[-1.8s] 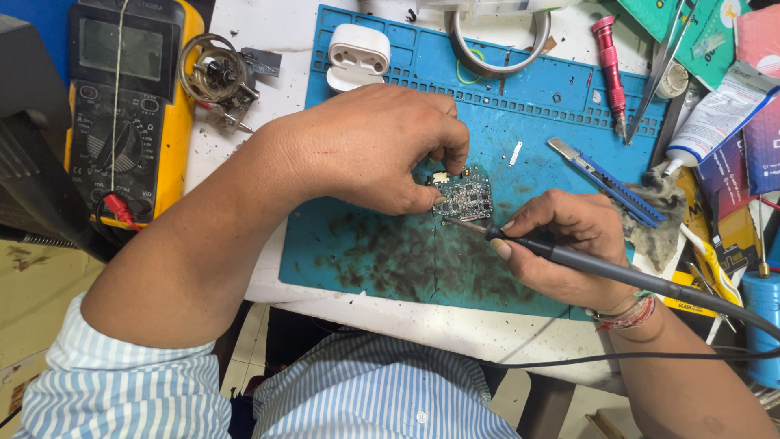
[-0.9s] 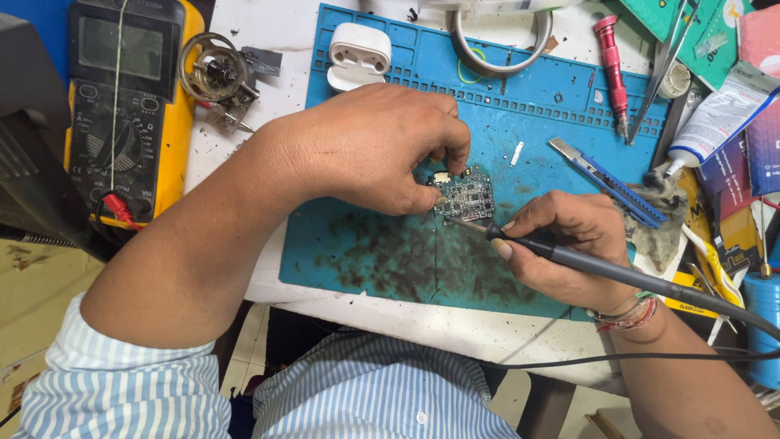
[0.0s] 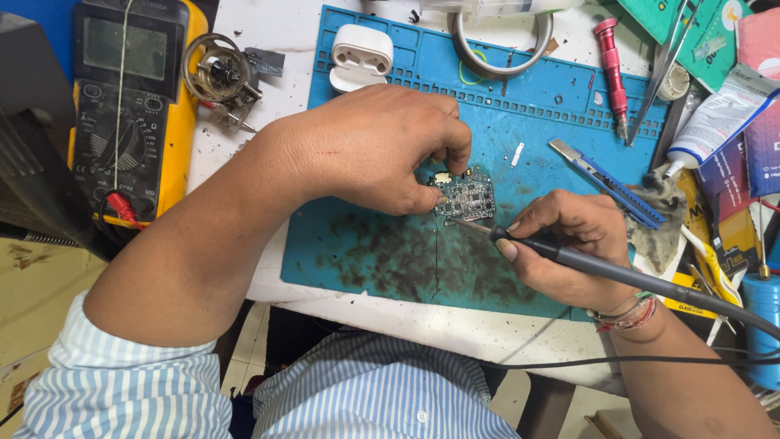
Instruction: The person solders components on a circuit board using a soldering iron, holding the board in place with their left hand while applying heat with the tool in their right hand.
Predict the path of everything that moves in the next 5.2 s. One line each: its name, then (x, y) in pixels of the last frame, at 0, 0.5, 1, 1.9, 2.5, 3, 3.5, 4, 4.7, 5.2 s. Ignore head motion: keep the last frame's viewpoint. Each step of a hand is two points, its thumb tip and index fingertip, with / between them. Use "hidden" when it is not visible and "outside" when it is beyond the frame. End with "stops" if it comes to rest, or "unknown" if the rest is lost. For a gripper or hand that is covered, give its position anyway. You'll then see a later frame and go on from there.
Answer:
small circuit board: (466, 196) (465, 197) (445, 190) stops
left hand: (429, 202)/(447, 170) (427, 201)/(444, 170) (416, 208)/(404, 178) (423, 218)/(446, 159) stops

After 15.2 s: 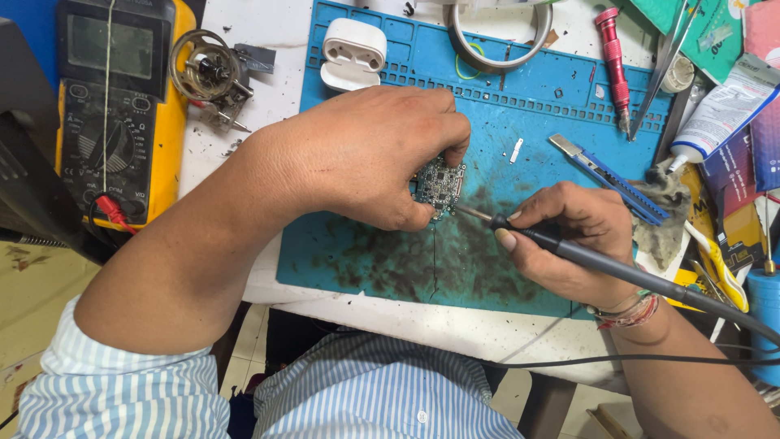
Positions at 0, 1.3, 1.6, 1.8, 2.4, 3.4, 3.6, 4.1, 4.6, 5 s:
corded soldering iron: (585, 255) (585, 255) (584, 257) (584, 257) (584, 256) (599, 249) (591, 250) stops
right hand: (507, 234)/(524, 227) (507, 232)/(525, 225) (507, 235)/(523, 228) (506, 234)/(523, 227) (507, 232)/(524, 224) (525, 223)/(541, 214) (517, 227)/(535, 218) stops

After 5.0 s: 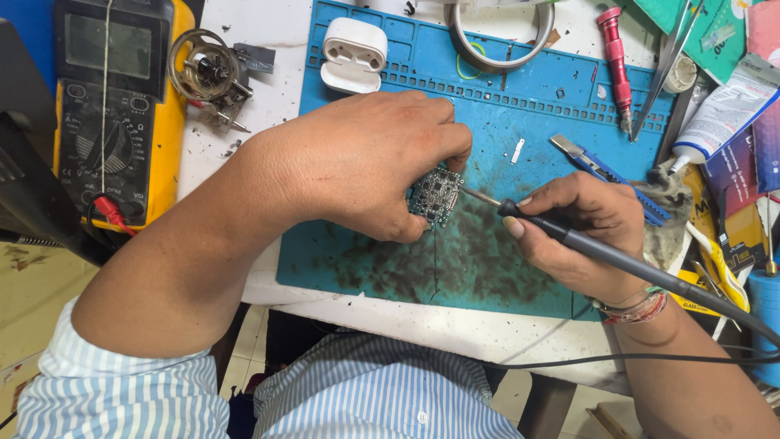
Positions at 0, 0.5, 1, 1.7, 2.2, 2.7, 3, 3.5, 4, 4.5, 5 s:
corded soldering iron: (591, 246) (590, 249) (591, 247) (592, 247) (593, 251) (601, 257) (595, 267) stops
left hand: (417, 225)/(442, 165) (418, 224)/(443, 164) (417, 224)/(442, 164) (419, 224)/(444, 162) (419, 224)/(443, 166) (432, 197)/(440, 166) (431, 188)/(435, 170) (435, 194)/(433, 173) stops

